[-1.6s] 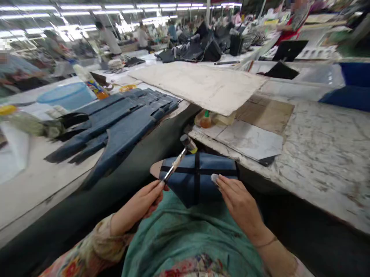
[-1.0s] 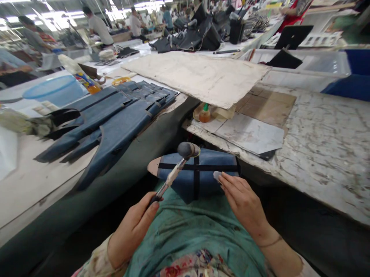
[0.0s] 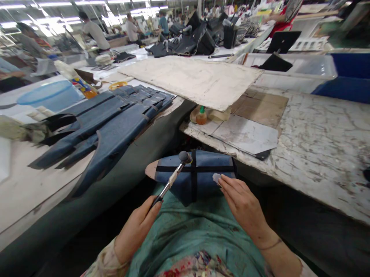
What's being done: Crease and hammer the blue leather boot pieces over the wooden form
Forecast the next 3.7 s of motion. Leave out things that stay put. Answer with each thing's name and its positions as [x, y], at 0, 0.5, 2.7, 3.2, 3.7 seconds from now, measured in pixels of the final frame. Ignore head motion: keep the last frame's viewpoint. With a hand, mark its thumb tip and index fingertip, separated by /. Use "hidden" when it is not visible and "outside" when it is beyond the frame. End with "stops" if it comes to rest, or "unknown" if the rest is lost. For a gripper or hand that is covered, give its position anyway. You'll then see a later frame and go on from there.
small mallet with metal handle: [174, 176] [208, 177] hidden [205, 107] [205, 107]
small metal creasing tool: [217, 178] [221, 180] hidden [327, 99] [288, 134]
blue leather boot piece: [195, 175] [191, 171] [166, 120] outside hidden
blue leather boot piece: [119, 131] [119, 131] [119, 131] [119, 131] [111, 121]
left hand: [160, 203]/[163, 205] [189, 199]/[187, 202] unknown

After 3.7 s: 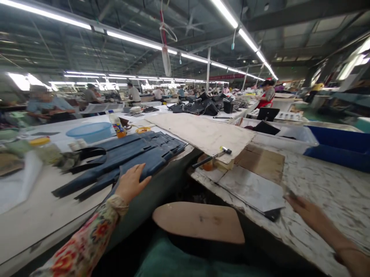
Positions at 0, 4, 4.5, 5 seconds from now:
small metal creasing tool: [289, 193] hidden [272, 225] [252, 237]
blue leather boot piece: [142, 162] [204, 242] [204, 242] [211, 236]
left hand: [149, 176]/[143, 165] [119, 224]/[127, 220] [45, 197]/[44, 188] [210, 224]/[216, 211]

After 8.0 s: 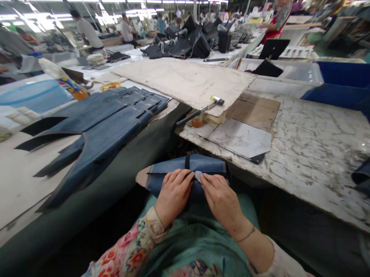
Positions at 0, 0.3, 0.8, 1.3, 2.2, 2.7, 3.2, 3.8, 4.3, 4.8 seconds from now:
small metal creasing tool: [199, 177] [198, 177] [195, 180] [192, 179] [198, 175] [195, 168] [176, 176] [148, 176] [154, 176] [190, 177]
left hand: [189, 181]/[193, 173] [174, 180]/[176, 167] [178, 190]/[182, 178] [184, 186]/[189, 180] [184, 186]/[188, 179] [175, 188]/[180, 177] [169, 187]/[173, 177] [145, 186]/[146, 176] [149, 187]/[150, 176] [151, 180]/[153, 178]
right hand: [206, 187]/[200, 176] [203, 186]/[199, 177] [200, 185]/[196, 181] [198, 184]/[192, 181] [206, 184]/[198, 175] [206, 177]/[199, 168] [182, 182]/[176, 177] [152, 182]/[148, 179] [161, 182]/[155, 178] [200, 185]/[192, 178]

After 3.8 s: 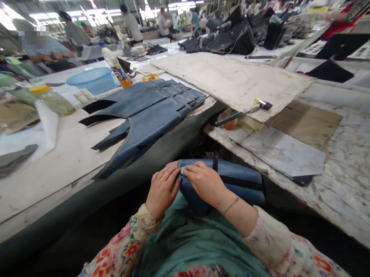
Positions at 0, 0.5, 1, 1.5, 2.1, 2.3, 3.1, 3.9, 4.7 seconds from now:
small mallet with metal handle: [244, 112] [244, 112] [244, 112] [248, 111] [233, 132] [211, 175] [199, 182] [218, 193] [239, 189]
small metal creasing tool: [184, 171] [191, 172] [229, 182] [258, 195] [252, 201] [252, 203] [254, 204] [255, 208] [257, 208]
blue leather boot piece: [215, 183] [220, 186] [221, 189] [226, 188] stops
left hand: [179, 180]/[180, 170] [184, 182]/[185, 171] [188, 175]/[188, 173] [230, 127]/[231, 116] [223, 153]/[215, 158] [194, 196]/[193, 198] [181, 213]/[184, 200] [199, 213]/[199, 208] [215, 212]/[210, 213]
right hand: [188, 177]/[183, 174] [198, 180]/[190, 174] [240, 194]/[231, 184] [267, 208]/[264, 188] [262, 214]/[257, 196] [262, 216]/[256, 198] [264, 218]/[257, 200] [267, 222]/[259, 202] [266, 223]/[261, 203]

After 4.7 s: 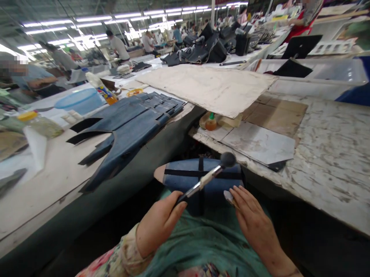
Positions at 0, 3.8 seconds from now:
small mallet with metal handle: [205, 180] [215, 116]
small metal creasing tool: [228, 196] [182, 153]
right hand: [237, 208]/[230, 191] [185, 156]/[187, 161]

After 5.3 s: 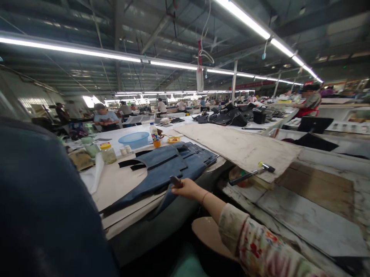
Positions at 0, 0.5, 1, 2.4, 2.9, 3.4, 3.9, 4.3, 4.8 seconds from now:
small metal creasing tool: [176, 182] [216, 172] [301, 149] [312, 253] outside outside outside [311, 260] [287, 255]
blue leather boot piece: hidden [143, 213] [216, 184] [255, 265] [264, 264] [250, 252] [252, 252] [251, 247] [248, 244]
right hand: [173, 191]/[173, 193] [212, 212]/[202, 228] [273, 165]/[277, 167] [313, 261]/[297, 244] outside outside outside outside/[316, 259] outside/[289, 258]

